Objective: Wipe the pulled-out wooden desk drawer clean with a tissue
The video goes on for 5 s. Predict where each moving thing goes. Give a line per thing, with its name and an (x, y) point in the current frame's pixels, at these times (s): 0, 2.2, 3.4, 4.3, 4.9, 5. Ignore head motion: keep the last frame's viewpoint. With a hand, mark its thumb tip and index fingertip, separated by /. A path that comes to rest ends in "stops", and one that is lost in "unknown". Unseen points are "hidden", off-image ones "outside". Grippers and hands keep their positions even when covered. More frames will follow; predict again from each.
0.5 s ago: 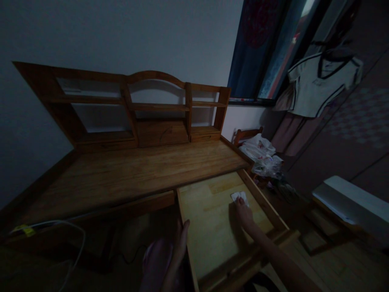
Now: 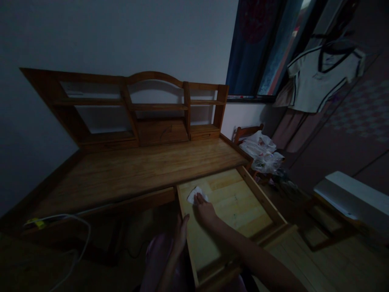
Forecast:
white tissue: (196, 195) (244, 212) (222, 184) stops
left hand: (186, 214)/(186, 209) (242, 224)/(251, 217) (233, 209)/(229, 185) stops

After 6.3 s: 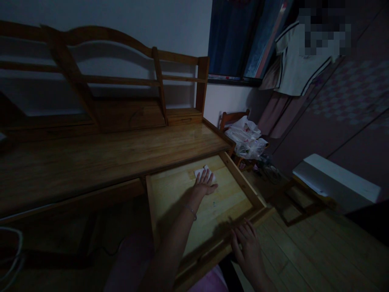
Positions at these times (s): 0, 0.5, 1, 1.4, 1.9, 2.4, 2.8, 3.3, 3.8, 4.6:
white tissue: (204, 174) (204, 173) (205, 175) (205, 176) (207, 179) (219, 186) (225, 182) (236, 199) (200, 173) (217, 210)
left hand: (218, 185)/(212, 174) (218, 185)/(212, 174) (217, 185)/(215, 176) (217, 186)/(213, 173) (221, 191)/(216, 178) (227, 198)/(228, 186) (235, 196)/(231, 182) (242, 217)/(243, 202) (205, 183)/(207, 175) (214, 223)/(222, 211)

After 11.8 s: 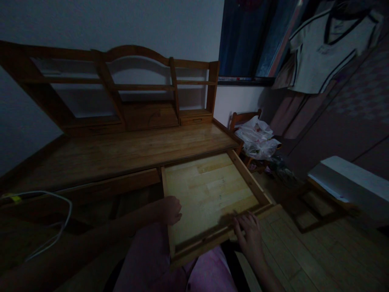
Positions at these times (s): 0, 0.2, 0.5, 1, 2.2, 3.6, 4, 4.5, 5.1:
white tissue: hidden hidden hidden hidden (179, 246) hidden hidden (179, 246) (171, 227)

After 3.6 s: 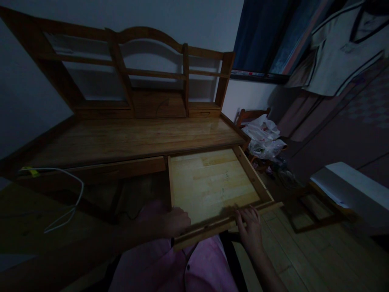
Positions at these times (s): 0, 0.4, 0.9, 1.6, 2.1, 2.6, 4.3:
white tissue: hidden hidden (183, 230) (175, 212) (183, 231) (191, 222) (201, 226)
left hand: (181, 228)/(182, 231) (181, 231)/(185, 232) (182, 227)/(189, 228) (184, 231)/(183, 235) (180, 230)/(186, 233) (186, 223)/(188, 226) (199, 224)/(206, 226)

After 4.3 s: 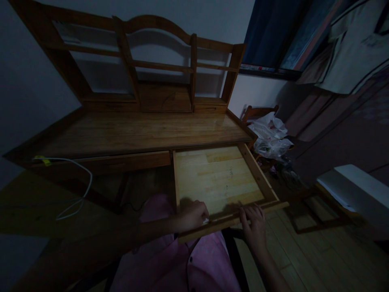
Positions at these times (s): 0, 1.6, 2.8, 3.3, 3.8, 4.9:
white tissue: (205, 221) (227, 214) hidden (216, 217) hidden (228, 215)
left hand: (204, 219)/(209, 222) (225, 219)/(233, 220) unknown
right hand: (242, 212)/(240, 216) (247, 210)/(244, 200) (249, 212)/(242, 202) (248, 212)/(243, 201) stops

